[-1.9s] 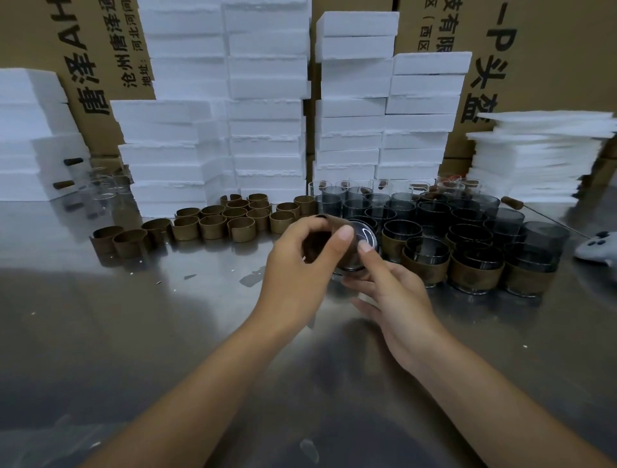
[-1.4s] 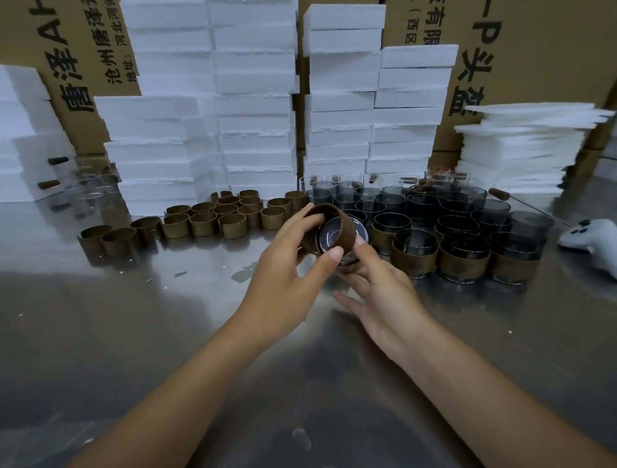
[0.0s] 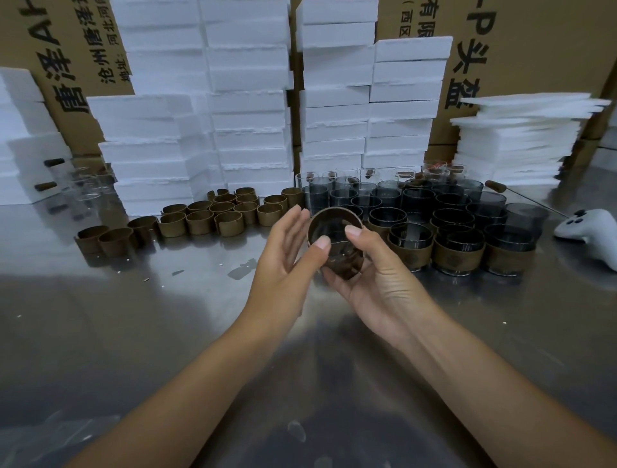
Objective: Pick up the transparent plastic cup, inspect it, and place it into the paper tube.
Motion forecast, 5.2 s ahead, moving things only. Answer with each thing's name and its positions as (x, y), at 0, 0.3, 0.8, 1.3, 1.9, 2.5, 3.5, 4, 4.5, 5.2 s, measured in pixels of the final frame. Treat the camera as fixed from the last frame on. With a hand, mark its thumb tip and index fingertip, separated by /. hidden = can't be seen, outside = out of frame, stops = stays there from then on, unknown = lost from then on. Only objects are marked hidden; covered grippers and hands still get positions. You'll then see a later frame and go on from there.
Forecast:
smoky transparent ribbed cup: (339, 246) (339, 242) (333, 242) (328, 242) (321, 241) (319, 244) (326, 257) (327, 243) (346, 273) (353, 249)
brown paper tube sleeve: (335, 236) (338, 236) (336, 236) (330, 236) (323, 239) (322, 243) (318, 253) (329, 240) (347, 278) (354, 257)
left hand: (329, 244)/(311, 205) (330, 246)/(341, 223) (318, 235)/(334, 223) (312, 231)/(324, 225) (313, 243)/(322, 227) (303, 258)/(309, 230) (335, 282)/(314, 223) (310, 249)/(314, 231) (324, 269)/(316, 235) (302, 253)/(304, 237)
right hand: (344, 233)/(328, 218) (347, 227)/(333, 218) (347, 223)/(335, 222) (346, 227)/(329, 223) (352, 222)/(324, 224) (355, 223)/(333, 229) (354, 224)/(316, 240) (334, 238)/(331, 220) (325, 260)/(354, 226) (345, 253)/(376, 208)

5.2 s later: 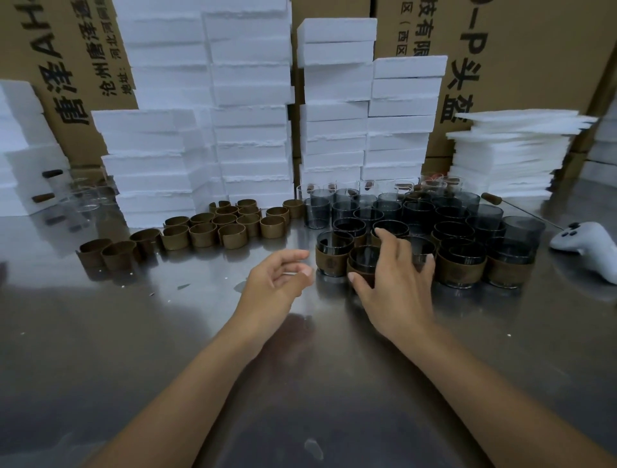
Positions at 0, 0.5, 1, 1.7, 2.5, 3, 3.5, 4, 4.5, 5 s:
smoky transparent ribbed cup: (365, 266) (367, 251) (383, 251) stops
brown paper tube sleeve: (364, 273) (366, 256) (388, 259) stops
smoky transparent ribbed cup: hidden hidden hidden hidden (334, 254) (344, 259) (356, 260) (355, 263) (348, 268) (342, 273)
left hand: (310, 268)/(312, 252) (314, 271)/(319, 256) (305, 274)/(312, 263) (303, 272)/(308, 259) (331, 257)/(325, 238) (334, 262)/(342, 253) (336, 259)/(332, 223) (342, 268)/(348, 225) (331, 264)/(333, 227) (338, 252)/(338, 223)
right hand: (351, 267)/(381, 222) (356, 253)/(365, 221) (472, 217)/(466, 208) (477, 223)/(487, 239) (345, 239)/(352, 248) (329, 274)/(329, 256) (333, 268)/(350, 251) (329, 274)/(349, 252) (322, 279)/(341, 252) (312, 293)/(334, 254)

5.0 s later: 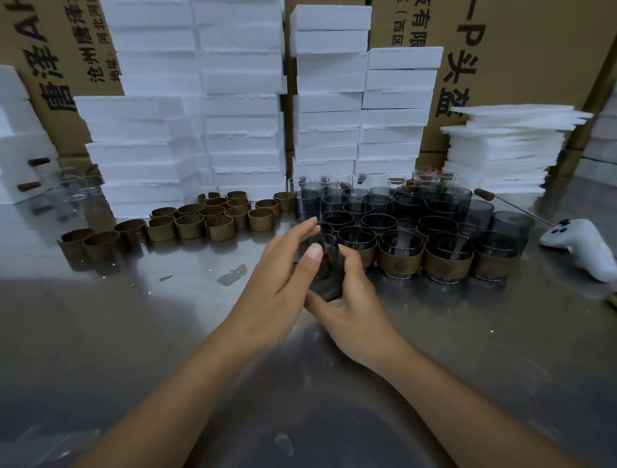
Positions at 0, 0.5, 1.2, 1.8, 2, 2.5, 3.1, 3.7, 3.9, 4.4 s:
smoky transparent ribbed cup: (323, 266) (327, 269) (337, 258) (330, 261) (330, 266) (342, 260) (322, 263) (299, 253) (310, 258) (317, 258)
left hand: (316, 244)/(320, 214) (328, 256)/(343, 232) (312, 248)/(332, 232) (302, 230)/(321, 219) (324, 237)/(338, 223) (319, 247)/(339, 230) (326, 271)/(323, 242) (314, 263)/(293, 229) (327, 273)/(306, 235) (334, 276)/(315, 238)
right hand: (292, 287)/(315, 246) (296, 284)/(322, 247) (308, 267)/(331, 248) (303, 275)/(323, 252) (299, 285)/(317, 255) (314, 264)/(335, 255) (304, 278)/(319, 250) (331, 257)/(337, 243) (337, 247)/(332, 252) (337, 245)/(310, 253)

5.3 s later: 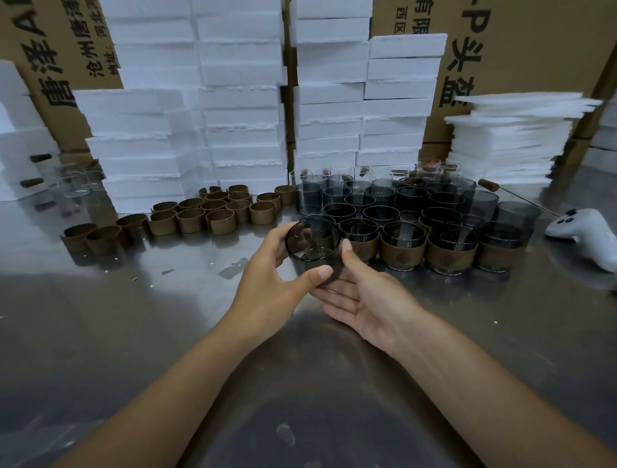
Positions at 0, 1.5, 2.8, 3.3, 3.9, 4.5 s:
left hand: (332, 272)/(316, 226) (328, 267)/(317, 223) (318, 237)/(328, 235) (330, 244)/(334, 241) (303, 237)/(331, 242) (310, 241)/(313, 231)
right hand: (339, 242)/(314, 266) (339, 242)/(308, 266) (335, 228)/(300, 242) (327, 234)/(316, 240) (339, 230)/(328, 228) (331, 233)/(326, 221)

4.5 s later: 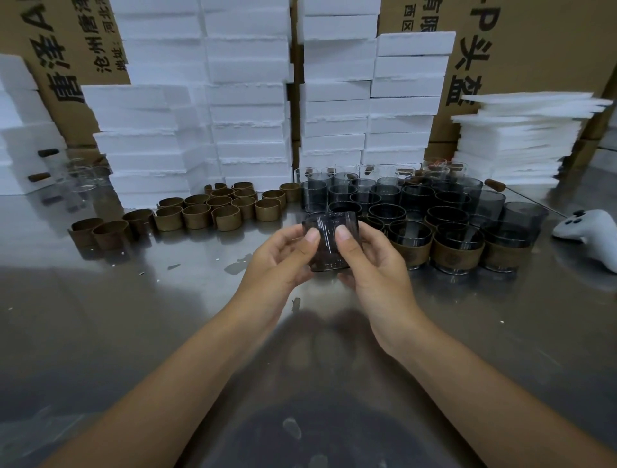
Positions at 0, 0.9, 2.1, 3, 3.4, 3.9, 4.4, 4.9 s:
left hand: (318, 237)/(320, 228) (310, 234)/(338, 236) (312, 243)/(327, 239) (310, 239)/(334, 241) (312, 228)/(321, 214) (322, 248)/(324, 250) (300, 223)/(314, 238) (230, 221)/(219, 203)
right hand: (339, 229)/(333, 218) (358, 222)/(311, 238) (346, 226)/(319, 227) (344, 231)/(317, 230) (354, 224)/(323, 227) (324, 251)/(312, 241) (332, 240)/(325, 239) (336, 242)/(328, 246)

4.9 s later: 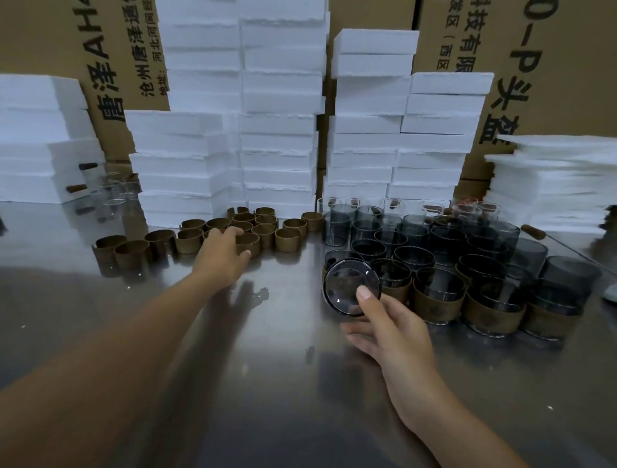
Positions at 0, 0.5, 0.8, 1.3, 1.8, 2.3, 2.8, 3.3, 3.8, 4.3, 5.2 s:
smoky transparent ribbed cup: (352, 286) (352, 287) (357, 289) (346, 297) (342, 304) (341, 313) (355, 307) (355, 305) (354, 305) (346, 290) (348, 291)
brown paper tube sleeve: (248, 244) (262, 239) (318, 251) (340, 293) (339, 308) (341, 310) (357, 300) (357, 306) (356, 306) (346, 294) (346, 302)
left hand: (248, 250)/(239, 230) (270, 241)/(266, 250) (317, 254)/(316, 263) (369, 315)/(329, 238) (379, 330)/(353, 253) (372, 318)/(352, 263) (346, 294)/(366, 286) (343, 288)/(370, 286) (333, 281)/(359, 286) (342, 302)/(345, 283) (335, 314)/(329, 279)
right hand: (359, 292)/(348, 292) (359, 288)/(348, 292) (365, 282)/(351, 289) (354, 290)/(334, 293) (382, 275)/(327, 273) (345, 298)/(322, 285) (356, 307)/(343, 274) (368, 312)/(349, 280) (360, 310)/(346, 287) (382, 282)/(336, 287) (375, 282)/(344, 293)

